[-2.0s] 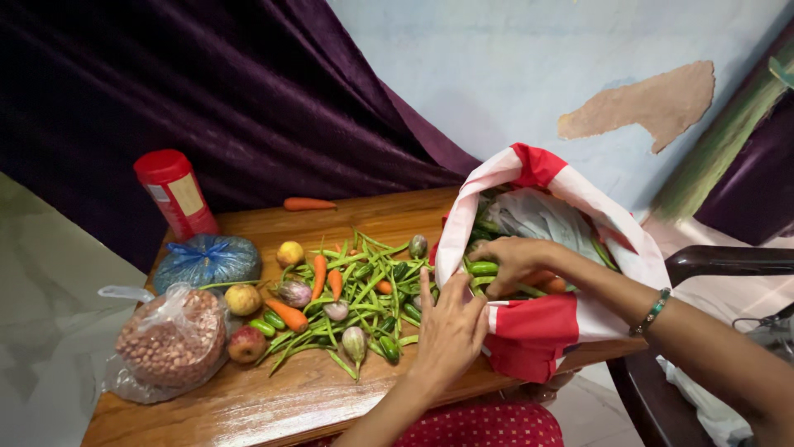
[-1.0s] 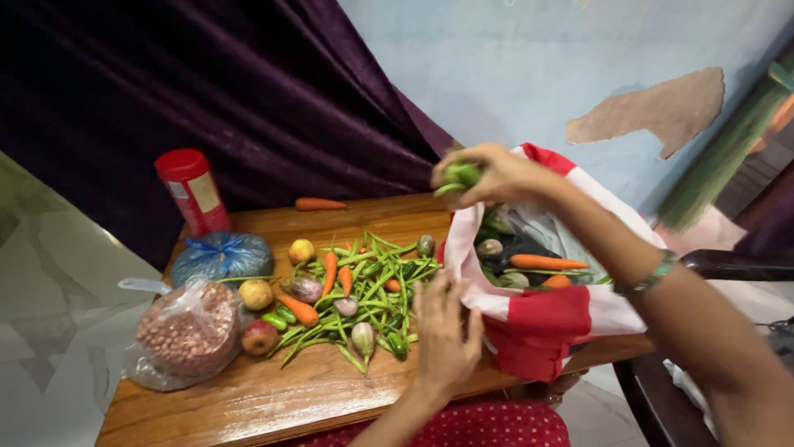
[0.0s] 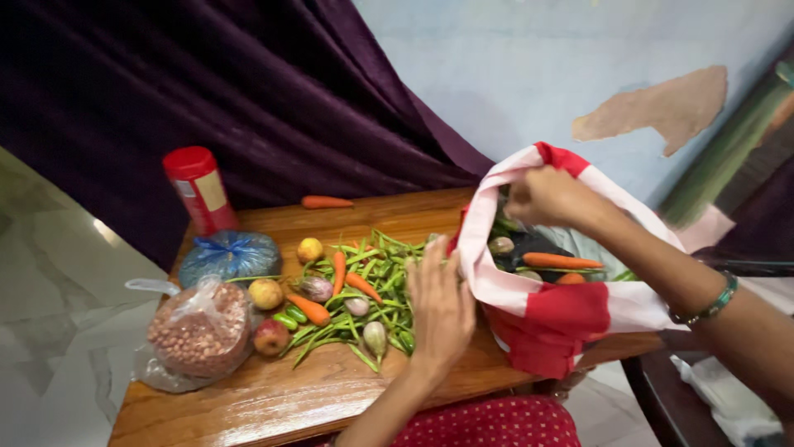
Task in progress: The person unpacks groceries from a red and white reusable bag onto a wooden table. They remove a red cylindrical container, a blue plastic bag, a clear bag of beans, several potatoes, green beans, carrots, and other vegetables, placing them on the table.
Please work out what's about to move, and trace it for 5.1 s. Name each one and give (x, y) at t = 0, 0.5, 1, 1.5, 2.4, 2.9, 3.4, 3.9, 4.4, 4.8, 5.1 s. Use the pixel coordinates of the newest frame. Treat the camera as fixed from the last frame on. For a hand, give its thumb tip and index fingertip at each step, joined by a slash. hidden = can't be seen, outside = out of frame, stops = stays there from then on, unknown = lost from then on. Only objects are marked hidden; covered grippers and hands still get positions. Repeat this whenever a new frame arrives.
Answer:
red and white reusable bag: (564, 263) (564, 255) (567, 255) (571, 257) (572, 259) (561, 254) (572, 253) (572, 246) (568, 251) (563, 250) (571, 251)
long orange carrot: (560, 261) (511, 211) hidden hidden hidden (450, 183) (455, 266) stops
handful of mixed vegetables: hidden hidden hidden hidden hidden hidden hidden (557, 274) (537, 277) (523, 279) (526, 278)
left hand: (471, 286)/(456, 252) (533, 297)/(504, 286) (533, 300)/(505, 284) (532, 309)/(508, 289) (526, 331)/(510, 284) (517, 331)/(500, 282) (416, 303)/(396, 275) (487, 264)/(484, 247) (507, 289)/(502, 279) (505, 294)/(494, 290) (506, 260)/(515, 236)
right hand: (510, 216)/(516, 211) (508, 221)/(506, 206) (482, 242)/(487, 225) (487, 246)/(492, 232) (495, 253)/(507, 235) (444, 211)/(446, 185) (411, 265)/(401, 240) (505, 332)/(517, 301) (525, 294)/(522, 269) (522, 300)/(511, 261) (527, 299)/(521, 254)

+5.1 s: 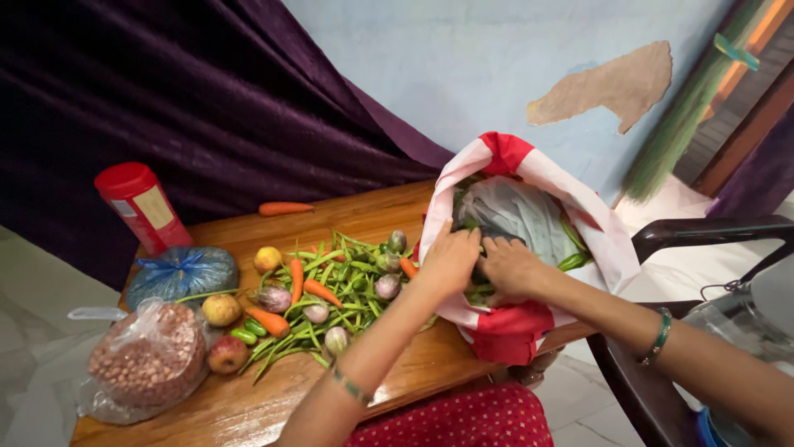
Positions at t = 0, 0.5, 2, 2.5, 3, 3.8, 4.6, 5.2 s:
red and white reusable bag: (524, 248) (524, 248) (524, 248) (524, 248) (524, 248) (524, 248) (532, 265) (530, 256)
small black plastic bag: (476, 255) (476, 255) (476, 255) (476, 255) (476, 255) (476, 255) (493, 261) (484, 271)
handful of green gourds and beans: (461, 277) (466, 274) (307, 249) (267, 317) (257, 331) (269, 345) hidden hidden
handful of mixed vegetables: (486, 286) (479, 287) (495, 266) (367, 220) (332, 282) stops
left hand: (465, 269)/(472, 244) (468, 255)/(469, 243) (325, 248)/(313, 243) (314, 295)/(273, 268) (327, 320)/(282, 267) (435, 262)/(403, 215) (482, 301)/(466, 290) (475, 308)/(460, 297)
right hand: (490, 306)/(481, 260) (482, 306)/(482, 259) (494, 282)/(485, 254) (364, 245)/(357, 210) (329, 261)/(330, 233) (453, 214)/(447, 204) (496, 244)/(489, 240) (470, 265)/(465, 251)

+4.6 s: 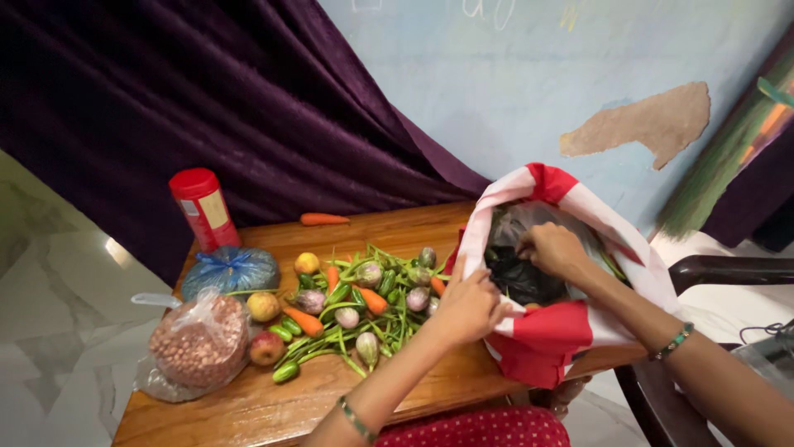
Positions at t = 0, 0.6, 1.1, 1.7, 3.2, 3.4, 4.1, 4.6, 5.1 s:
red and white reusable bag: (561, 278) (558, 269) (563, 277) (562, 275) (567, 278) (548, 278) (549, 264) (556, 267) (556, 267)
small black plastic bag: (521, 273) (512, 282) (531, 265) (549, 237) (385, 233) (381, 226) stops
small purple eggplant: hidden hidden hidden (494, 272) (494, 272) (494, 272) (494, 272) (487, 254) (480, 234)
left hand: (510, 307)/(495, 297) (503, 314)/(488, 304) (514, 305)/(502, 295) (541, 279)/(514, 226) (504, 318)/(475, 259) (501, 307)/(464, 252) (528, 336)/(510, 320) (516, 269)/(516, 265) (511, 275)/(509, 275)
right hand: (525, 257)/(519, 253) (498, 276)/(494, 262) (533, 244)/(523, 239) (566, 200)/(565, 193) (398, 205)/(399, 200) (436, 181)/(442, 181) (557, 306)/(560, 298) (537, 293)/(524, 271) (542, 286)/(524, 256)

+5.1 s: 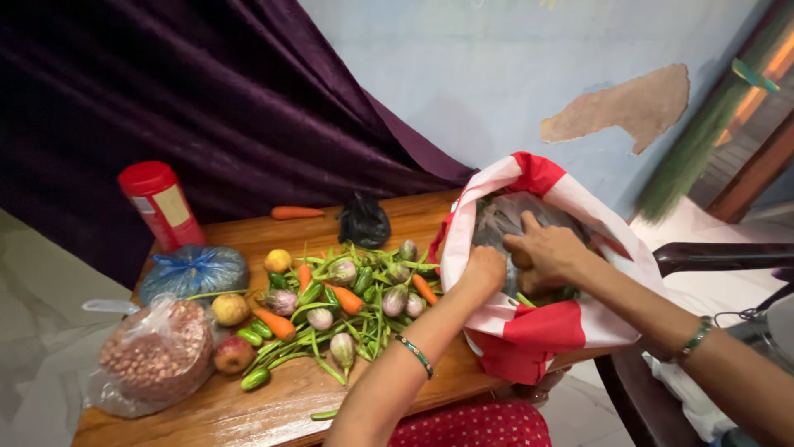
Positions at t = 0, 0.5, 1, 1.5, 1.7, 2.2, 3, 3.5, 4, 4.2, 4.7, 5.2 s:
red and white reusable bag: (547, 267) (547, 267) (547, 267) (547, 267) (547, 267) (542, 265) (537, 255) (534, 256) (536, 260) stops
oblong potato: (531, 281) (526, 286) (517, 245) (322, 314) (326, 326) (289, 353) (222, 400) stops
large round potato: (521, 258) (509, 273) (501, 220) (320, 280) (322, 280) (335, 292) (317, 289) stops
handful of potatoes and beans: hidden hidden hidden hidden hidden hidden hidden hidden (518, 301) (517, 300) (515, 296) (558, 231)
small purple eggplant: (468, 231) (460, 207) (276, 280) (282, 277) (275, 277) stops
left hand: (497, 269)/(496, 269) (468, 222)/(465, 193) (283, 285)/(273, 264) (282, 262)/(279, 257) (313, 292)/(299, 267) (361, 297)/(340, 270) (503, 313)/(491, 314) (499, 331)/(489, 327) (502, 336)/(491, 331) (511, 296)/(504, 293) (490, 298)/(493, 287) (491, 297)/(497, 276)
right hand: (531, 283)/(512, 251) (530, 295)/(501, 255) (521, 257)/(489, 217) (324, 331)/(307, 278) (317, 325)/(306, 276) (483, 327)/(497, 287) (528, 298)/(522, 280) (518, 328)/(493, 282) (533, 322)/(499, 295) (535, 328)/(505, 315) (522, 324)/(497, 289) (546, 270)/(548, 213)

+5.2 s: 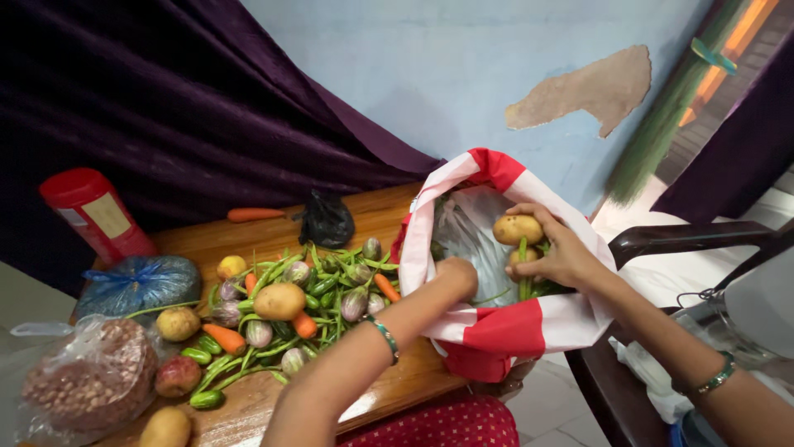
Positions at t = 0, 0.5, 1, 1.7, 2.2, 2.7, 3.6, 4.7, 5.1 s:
small potato: hidden (439, 227) (194, 289) (191, 293) stops
handful of potatoes and beans: (519, 233) (502, 180) (314, 289) (263, 283) (257, 279) stops
handful of small eggplants: hidden hidden hidden hidden hidden hidden hidden (455, 217) (340, 267)
left hand: (461, 299)/(467, 277) (462, 244)/(426, 198) (225, 289)/(191, 270) (224, 265)/(216, 259) (432, 250)/(434, 236) (437, 322)/(427, 321) (448, 313)/(432, 312) (454, 331)/(439, 328) (452, 339)/(447, 332)
right hand: (509, 273)/(509, 214) (487, 224)/(496, 152) (322, 323)/(313, 266) (288, 302)/(268, 254) (463, 250)/(469, 247) (459, 337)/(466, 328) (430, 291)/(420, 273) (451, 257)/(434, 214) (352, 285)/(340, 251)

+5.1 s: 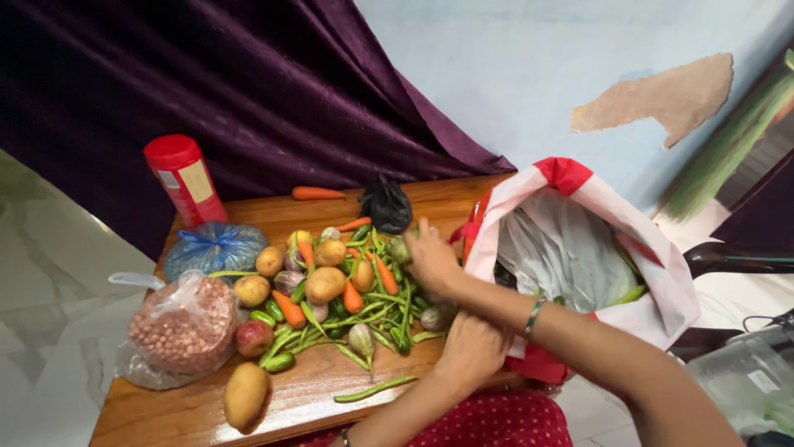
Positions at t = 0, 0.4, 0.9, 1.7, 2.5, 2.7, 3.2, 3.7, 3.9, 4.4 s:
red and white reusable bag: (574, 271) (574, 268) (587, 269) (584, 276) (583, 283) (593, 294) (597, 283) stops
white plastic bag: (561, 248) (561, 248) (564, 254) (600, 253) (634, 265) (642, 271) (701, 212) (594, 87) (461, 86) (275, 97)
left hand: (513, 335)/(505, 328) (520, 322)/(515, 308) (534, 311)/(517, 268) (539, 293)/(513, 239) (557, 218)/(564, 210) (586, 230)/(602, 218) (571, 235)/(586, 215) (324, 187)/(323, 186) (312, 199)/(313, 193) (321, 203)/(318, 189)
right hand: (413, 270)/(405, 235) (487, 225)/(489, 219) (570, 246)/(596, 215) (641, 284)/(647, 275) (633, 288)/(672, 249) (622, 254)/(644, 211) (758, 168)/(777, 171) outside outside (317, 28)/(312, 16)

